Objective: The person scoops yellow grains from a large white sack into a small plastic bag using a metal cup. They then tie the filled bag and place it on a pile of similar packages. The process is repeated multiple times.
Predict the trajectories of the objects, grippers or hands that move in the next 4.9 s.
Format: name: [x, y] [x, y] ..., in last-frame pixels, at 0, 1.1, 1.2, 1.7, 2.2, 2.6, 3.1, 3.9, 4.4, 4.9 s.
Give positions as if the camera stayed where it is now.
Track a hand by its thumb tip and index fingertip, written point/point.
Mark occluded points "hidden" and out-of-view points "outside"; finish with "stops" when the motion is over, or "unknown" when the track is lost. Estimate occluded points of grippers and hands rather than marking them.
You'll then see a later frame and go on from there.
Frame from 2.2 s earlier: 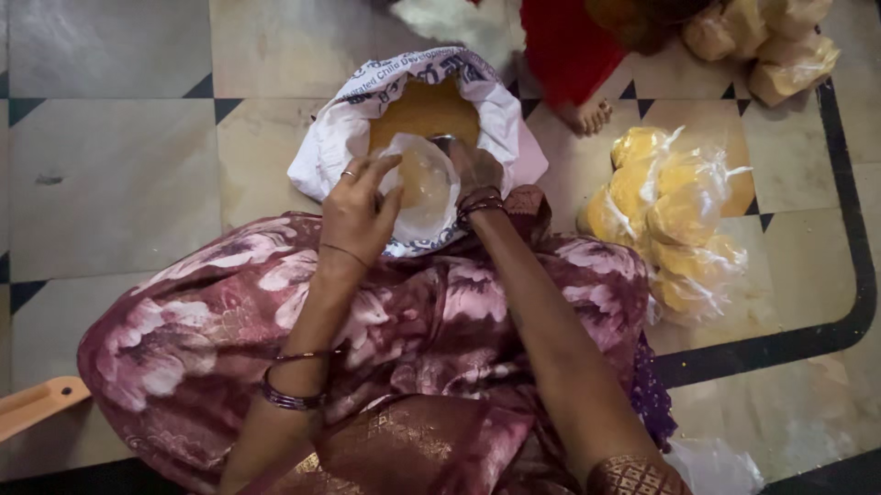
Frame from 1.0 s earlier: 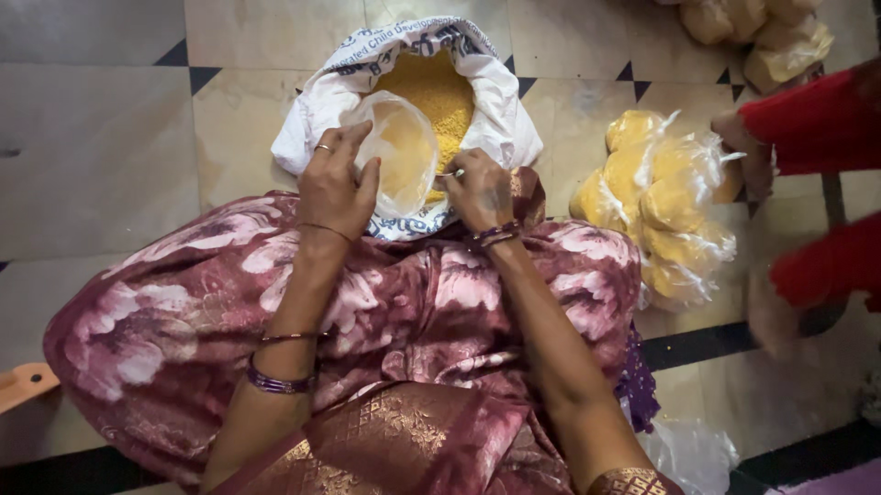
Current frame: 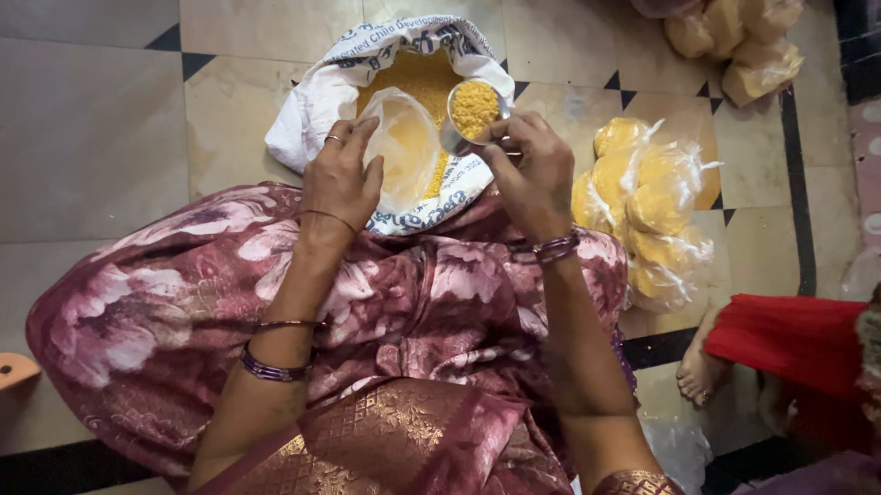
small steel cup: [469, 114] [399, 150] [415, 139] [422, 152] [428, 163] [431, 169] [436, 155] [422, 173] [403, 150] [446, 117]
small clear plastic bag of yellow grains: [401, 148] [372, 131] [379, 144] [389, 149] [389, 146] [391, 147] [390, 147] [384, 146] [375, 141] [393, 149]
left hand: [380, 159]/[373, 119] [359, 168]/[358, 110] [359, 163]/[356, 107] [350, 156]/[352, 99] [355, 154]/[355, 100] stops
right hand: [484, 145]/[488, 134] [413, 114]/[405, 137] [423, 111]/[429, 125] [425, 159]/[428, 170] [431, 153]/[436, 159] [431, 165]/[440, 165] [434, 163]/[440, 164] [443, 143]/[444, 156] [421, 109]/[412, 141] [454, 114]/[464, 126]

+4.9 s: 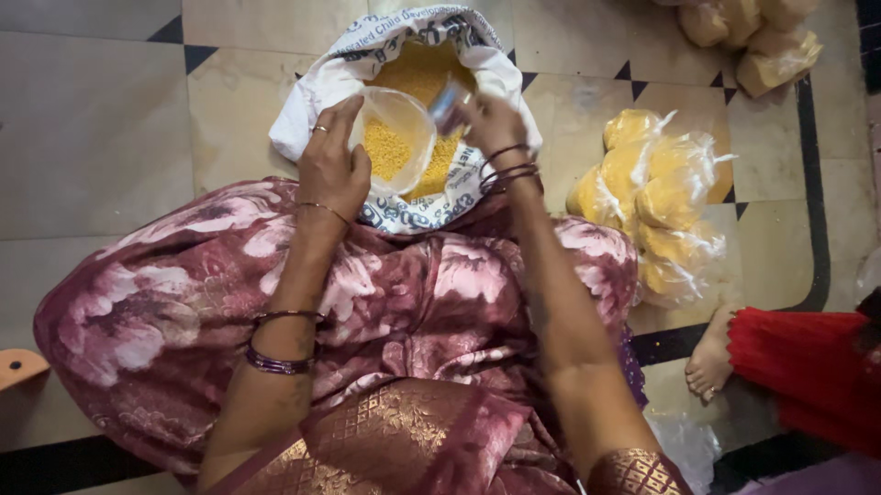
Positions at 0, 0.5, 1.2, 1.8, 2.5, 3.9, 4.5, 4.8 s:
small steel cup: [449, 106] [442, 139] [458, 117] [414, 162] [455, 107] [432, 135] stops
small clear plastic bag of yellow grains: [394, 140] [396, 138] [394, 139] [386, 132] [397, 142] [415, 159] [430, 183] [432, 181]
left hand: [353, 147]/[357, 95] [356, 145]/[360, 92] [357, 149]/[358, 94] [357, 149]/[361, 97] [358, 148]/[362, 97] [353, 139]/[363, 123] [388, 173]/[362, 171] [384, 172]/[377, 152]
right hand: [457, 103]/[467, 115] [437, 132]/[445, 137] [467, 137]/[469, 132] [438, 132]/[434, 141] [481, 92]/[482, 108] [467, 162]/[474, 154] [482, 179]/[487, 180] [488, 177]/[503, 176]

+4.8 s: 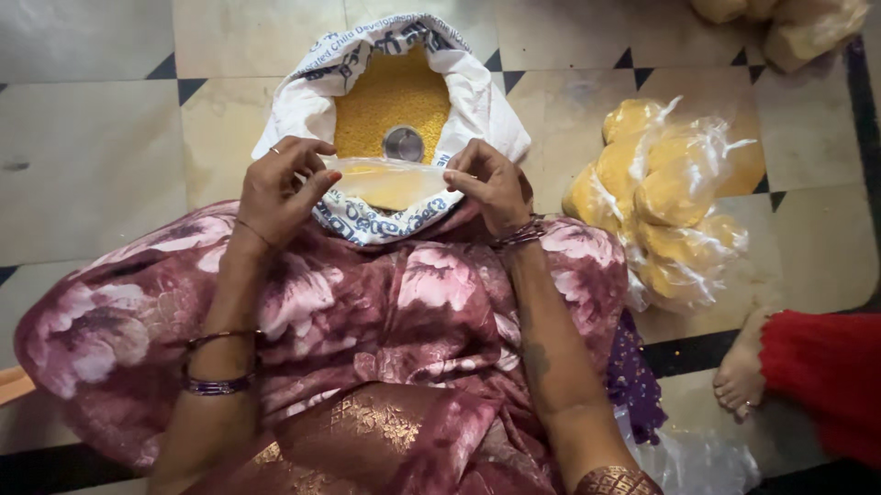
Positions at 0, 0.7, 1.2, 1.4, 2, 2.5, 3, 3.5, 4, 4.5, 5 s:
small clear plastic bag of yellow grains: [388, 183] [393, 177] [396, 185] [400, 181] [396, 180] [391, 176] [391, 175] [390, 170] [399, 178] [406, 180] [399, 186]
left hand: [336, 176]/[329, 158] [350, 177]/[340, 140] [348, 164]/[342, 161] [341, 159]/[341, 157] [337, 159]/[333, 137] [337, 151]/[334, 121] [340, 134]/[332, 109] [305, 137]/[298, 130] [336, 168]/[371, 140] [352, 166]/[368, 143] [335, 214]/[331, 203]
right hand: [449, 175]/[465, 173] [470, 180]/[469, 153] [450, 174]/[456, 177] [462, 168]/[467, 168] [500, 148]/[504, 142] [441, 171]/[438, 164] [460, 156]/[455, 170] [461, 158]/[472, 159] [463, 162]/[459, 156] [464, 167]/[457, 149] [459, 176]/[460, 194]

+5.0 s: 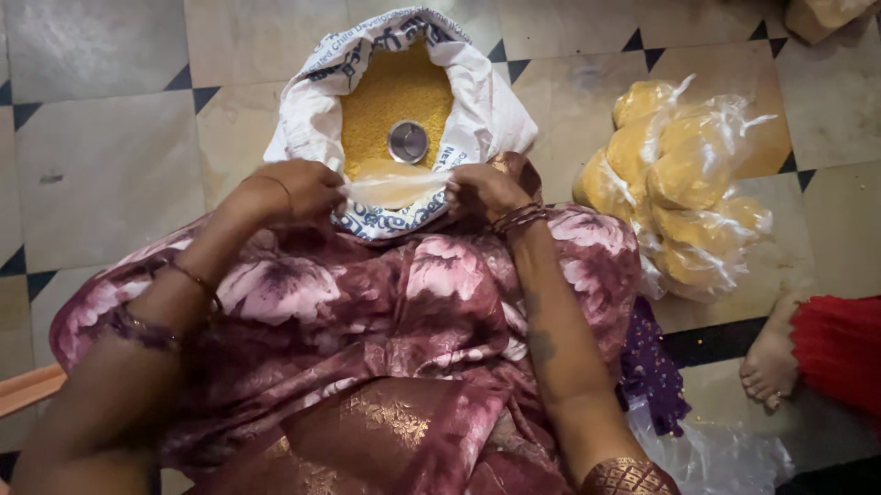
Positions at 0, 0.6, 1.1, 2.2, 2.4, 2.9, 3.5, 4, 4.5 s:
small clear plastic bag of yellow grains: [394, 184] [390, 185] [388, 184] [376, 181] [376, 181] [381, 185] [379, 180] [393, 186] [393, 189]
left hand: [332, 216]/[329, 206] [343, 188]/[356, 163] [333, 181]/[334, 171] [334, 178]/[337, 155] [333, 175]/[320, 169] [332, 165]/[327, 161] [309, 145]/[298, 130] [318, 183]/[354, 151] [329, 185]/[334, 170]
right hand: [454, 171]/[456, 188] [442, 181]/[446, 199] [442, 177]/[441, 192] [427, 194]/[423, 171] [429, 194]/[431, 186] [440, 175]/[442, 174] [446, 174]/[440, 172] stops

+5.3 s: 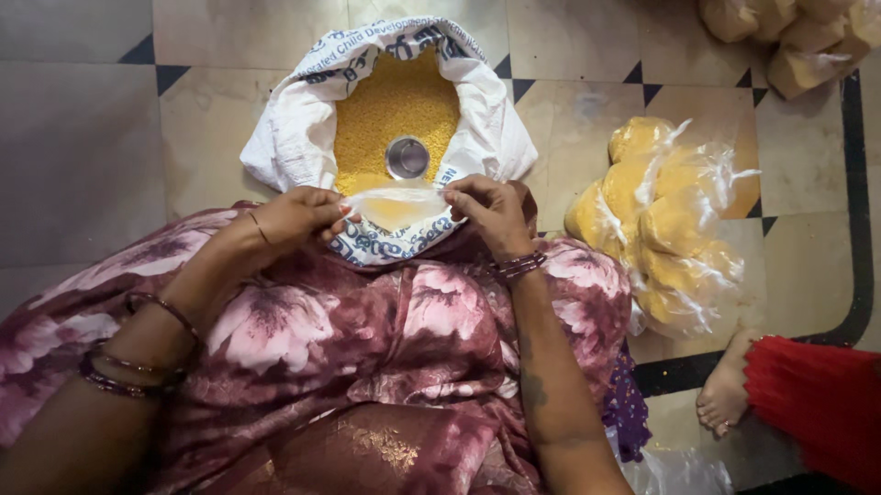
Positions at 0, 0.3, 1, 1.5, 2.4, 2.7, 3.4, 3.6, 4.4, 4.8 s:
small clear plastic bag of yellow grains: [395, 208] [396, 202] [396, 191] [399, 192] [399, 196] [398, 191] [395, 198] [396, 199] [411, 193] [582, 198]
left hand: [347, 207]/[349, 224] [362, 189]/[382, 181] [407, 238]/[397, 249] [407, 222]/[394, 221] [398, 222]/[402, 230] [399, 215]/[406, 223] [361, 189]/[363, 196] [369, 194]/[367, 198] [359, 206]/[353, 191] [368, 213]/[363, 193]
right hand: [452, 194]/[446, 188] [436, 223]/[432, 221] [414, 221]/[420, 217] [418, 209]/[418, 212] [416, 218]/[420, 198] [411, 223]/[412, 208] [434, 196]/[430, 196] [430, 195]/[430, 194] [433, 207]/[429, 202] [624, 210]/[622, 193]

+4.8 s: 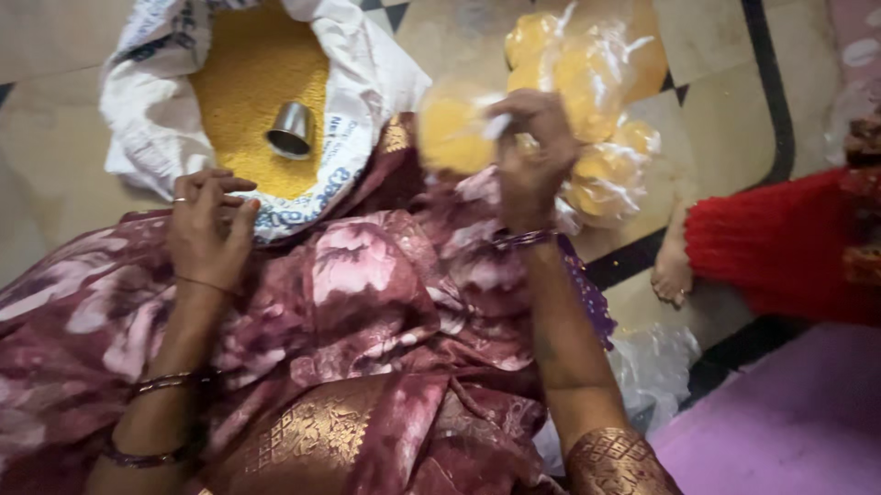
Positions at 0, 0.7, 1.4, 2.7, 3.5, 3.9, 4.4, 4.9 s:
small clear plastic bag of yellow grains: [460, 127] [652, 116] [611, 151] stops
left hand: [254, 200]/[241, 180] [269, 205]/[260, 194] [279, 216]/[272, 203] [336, 214]/[339, 189] [346, 226]/[341, 213] [333, 234]/[333, 232] [331, 239]/[328, 240] [331, 245]/[327, 248]
right hand: [510, 130]/[498, 112] [702, 89]/[707, 90] [630, 131]/[633, 136] [551, 201]/[551, 187] [565, 211]/[560, 193] [579, 223]/[581, 208] [568, 328]/[590, 323] [609, 362]/[636, 359]

